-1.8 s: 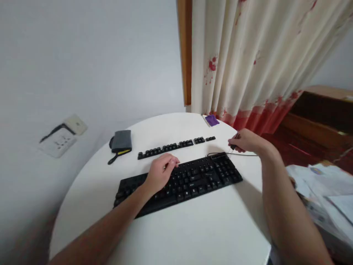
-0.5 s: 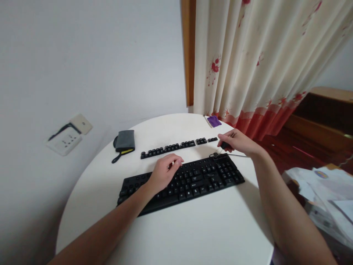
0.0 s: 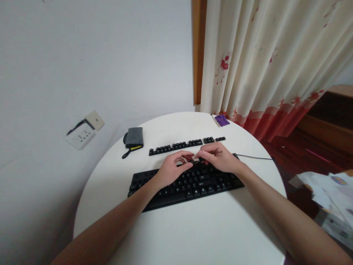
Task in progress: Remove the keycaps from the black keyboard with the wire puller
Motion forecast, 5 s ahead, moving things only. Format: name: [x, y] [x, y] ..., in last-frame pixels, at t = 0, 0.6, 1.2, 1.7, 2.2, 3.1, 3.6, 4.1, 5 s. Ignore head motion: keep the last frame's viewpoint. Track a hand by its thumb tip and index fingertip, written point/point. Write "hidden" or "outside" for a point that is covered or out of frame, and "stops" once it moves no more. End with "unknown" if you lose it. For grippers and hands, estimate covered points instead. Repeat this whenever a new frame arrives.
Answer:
wire keycap puller: [202, 158] [200, 155] [202, 149] [200, 157] [237, 129] hidden hidden [237, 123] [231, 135]
black keycap: [191, 161] [190, 159] [188, 155] [188, 156] [229, 128] [227, 137] stops
left hand: [192, 164]/[193, 155] [194, 164]/[193, 158] [190, 158]/[189, 153] [191, 161]/[186, 156] [186, 153]/[185, 151] [183, 151]/[187, 156] [183, 151]/[187, 157] [173, 143]/[177, 147] [130, 148]/[136, 148]
right hand: [198, 152]/[198, 163] [198, 145]/[196, 156] [201, 143]/[197, 149] [191, 159]/[188, 157] [229, 130]/[230, 129] [229, 140]/[229, 138] [229, 139]/[229, 138] [237, 123]/[233, 121] [232, 137]/[227, 132]

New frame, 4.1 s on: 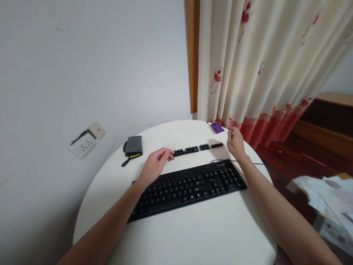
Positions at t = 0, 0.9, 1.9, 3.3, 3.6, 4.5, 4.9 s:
wire keycap puller: [230, 131] [226, 142] [227, 140] [158, 178] [154, 182] [149, 184] [157, 177]
left hand: [171, 151]/[174, 154] [131, 157]/[136, 157] [137, 162]/[137, 166] [149, 165]/[152, 171] [148, 163]/[152, 168] stops
right hand: [229, 131]/[227, 129] [227, 144]/[222, 139] [229, 139]/[226, 135] [148, 178]/[151, 187] [142, 185]/[149, 195] [143, 186]/[146, 195] [148, 175]/[148, 184]

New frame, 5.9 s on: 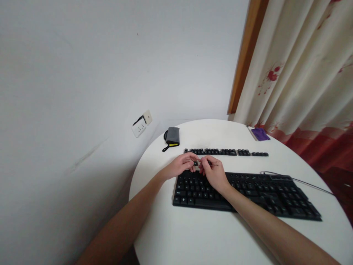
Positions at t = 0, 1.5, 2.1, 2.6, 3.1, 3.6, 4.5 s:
wire keycap puller: [208, 163] [212, 162] [211, 163] [211, 164] [211, 164] [211, 163] [200, 171]
black keycap: [196, 163] [184, 158] stops
left hand: [196, 163]/[198, 161] [185, 161]/[181, 158] [186, 159]/[182, 158] [187, 159]/[183, 157] [186, 158]/[183, 157] [187, 158]/[183, 157] [183, 149]/[182, 157]
right hand: [201, 157]/[200, 165] [205, 157]/[202, 163] [204, 156]/[202, 163] [204, 157]/[201, 163] [204, 157]/[202, 163] [203, 157]/[201, 163] [189, 168]/[195, 180]

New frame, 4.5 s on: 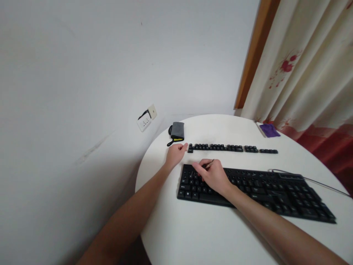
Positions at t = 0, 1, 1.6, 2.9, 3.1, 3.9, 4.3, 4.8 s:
wire keycap puller: [205, 166] [199, 169] [214, 157] stops
black keycap: hidden hidden [198, 157] [194, 148] [194, 150] [196, 153] [194, 151] [194, 150]
left hand: [187, 144]/[187, 152] [183, 142]/[186, 149] [197, 151]/[200, 152] [196, 151]/[194, 147] [195, 152]/[194, 148] [195, 155]/[197, 146] [194, 154]/[194, 142] [194, 153]/[193, 141]
right hand: [193, 163]/[199, 174] [191, 167]/[198, 177] [208, 150]/[203, 157] stops

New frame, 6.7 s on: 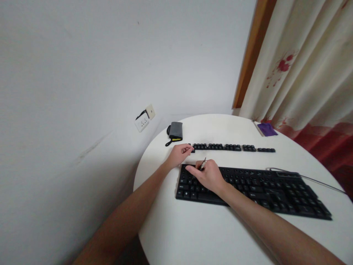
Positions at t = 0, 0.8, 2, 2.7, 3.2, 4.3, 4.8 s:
wire keycap puller: [201, 166] [197, 167] [202, 164] [203, 164] [208, 158] [209, 157] [212, 156]
black keycap: hidden hidden hidden hidden [195, 163] [197, 158] [194, 149]
left hand: [192, 149]/[194, 150] [192, 149]/[194, 150] [192, 149]/[193, 149] [192, 149]/[194, 149] [194, 149]/[195, 150] [199, 163]/[200, 155] [196, 152]/[195, 148]
right hand: [187, 166]/[196, 176] [184, 169]/[196, 178] [194, 160]/[195, 173] [194, 158]/[196, 172] [200, 151]/[199, 162] [201, 152]/[199, 159] [205, 149]/[203, 157]

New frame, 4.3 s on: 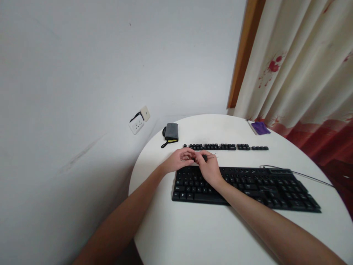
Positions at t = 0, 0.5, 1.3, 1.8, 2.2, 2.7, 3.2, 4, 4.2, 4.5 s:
wire keycap puller: [205, 158] [207, 156] [217, 153] stops
black keycap: [193, 159] [189, 150] [190, 151] stops
left hand: [195, 163]/[196, 156] [191, 152]/[190, 149] [193, 144]/[193, 143] [195, 157]/[195, 154] [195, 155]/[194, 153] [194, 154]/[195, 145] [193, 154]/[195, 144] [189, 157]/[186, 135] [193, 156]/[188, 134] [193, 154]/[186, 133]
right hand: [197, 153]/[195, 160] [200, 150]/[199, 157] [210, 145]/[207, 152] stops

